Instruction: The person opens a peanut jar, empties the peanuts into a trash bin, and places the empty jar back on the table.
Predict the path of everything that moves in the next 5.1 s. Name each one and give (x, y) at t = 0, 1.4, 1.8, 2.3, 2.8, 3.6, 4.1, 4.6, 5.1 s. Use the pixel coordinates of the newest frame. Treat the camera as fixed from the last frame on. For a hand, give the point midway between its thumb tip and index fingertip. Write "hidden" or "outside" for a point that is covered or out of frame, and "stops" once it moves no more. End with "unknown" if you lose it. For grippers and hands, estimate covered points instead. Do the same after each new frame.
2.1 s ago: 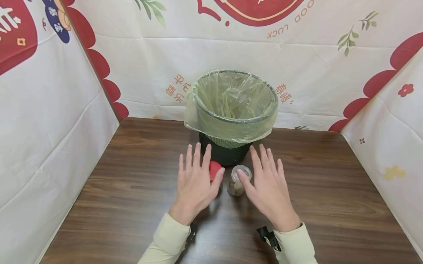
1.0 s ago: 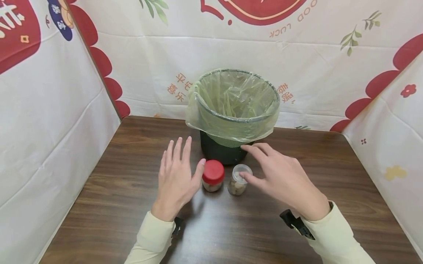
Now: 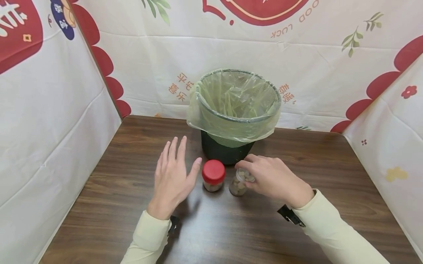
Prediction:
clear plastic peanut jar: (239, 183) (230, 165) (231, 166) (230, 167) (227, 170) (230, 163) stops
translucent round jar lid: (244, 174) (251, 162) (251, 164) (251, 165) (249, 168) (249, 160) stops
left hand: (199, 148) (236, 164) (235, 166) (236, 169) (236, 174) (232, 163) stops
right hand: (248, 176) (255, 164) (253, 164) (254, 167) (254, 172) (254, 159) (252, 163) (253, 165) (255, 161)

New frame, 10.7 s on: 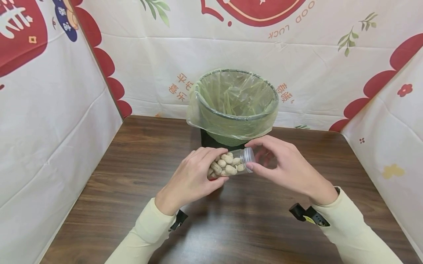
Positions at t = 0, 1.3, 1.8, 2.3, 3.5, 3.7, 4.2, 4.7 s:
clear plastic peanut jar: (228, 164) (226, 161) (223, 159) (223, 159) (224, 159) (224, 159) (221, 155) (216, 125)
translucent round jar lid: (250, 158) (280, 149) (294, 168) (299, 180) (292, 188) stops
left hand: (234, 165) (230, 163) (227, 161) (227, 160) (228, 161) (228, 161) (225, 156) (219, 127)
right hand: (254, 156) (283, 150) (297, 168) (300, 179) (295, 187) (297, 183) (300, 172) (298, 176)

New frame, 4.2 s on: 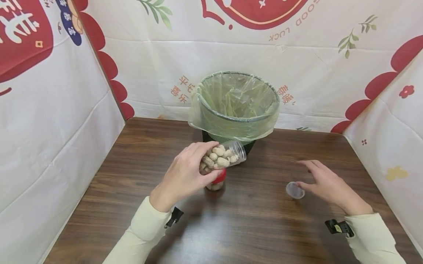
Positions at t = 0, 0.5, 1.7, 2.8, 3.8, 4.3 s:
clear plastic peanut jar: (223, 156) (217, 126) (217, 67) (218, 83) (217, 77) (221, 66)
left hand: (226, 157) (221, 129) (219, 68) (220, 76) (218, 68) (220, 67)
right hand: (302, 174) (299, 178) (295, 120) (278, 95) stops

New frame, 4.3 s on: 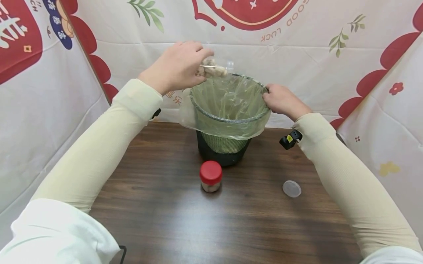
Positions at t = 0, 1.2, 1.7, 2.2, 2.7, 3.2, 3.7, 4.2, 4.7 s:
clear plastic peanut jar: (213, 67) (213, 76) (211, 77) (211, 72) (212, 70) (215, 75) (215, 76) (213, 72) (208, 49)
left hand: (212, 68) (214, 71) (211, 72) (212, 66) (212, 64) (217, 68) (215, 71) (214, 70) (209, 50)

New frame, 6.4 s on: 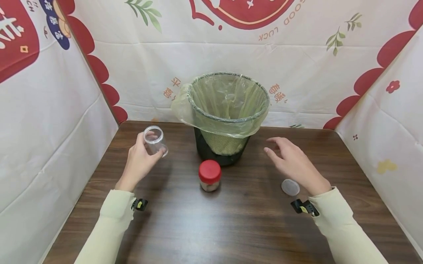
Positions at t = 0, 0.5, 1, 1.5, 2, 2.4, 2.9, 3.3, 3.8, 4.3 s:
clear plastic peanut jar: (155, 142) (151, 157) (151, 160) stops
left hand: (165, 142) (160, 156) (158, 159) (155, 156) (146, 133) (163, 129) (186, 140) (188, 152) (186, 160) (186, 160)
right hand: (272, 146) (272, 154) (273, 155) (273, 154) (271, 150) (266, 149) (246, 148) (213, 162) (208, 172) (210, 177)

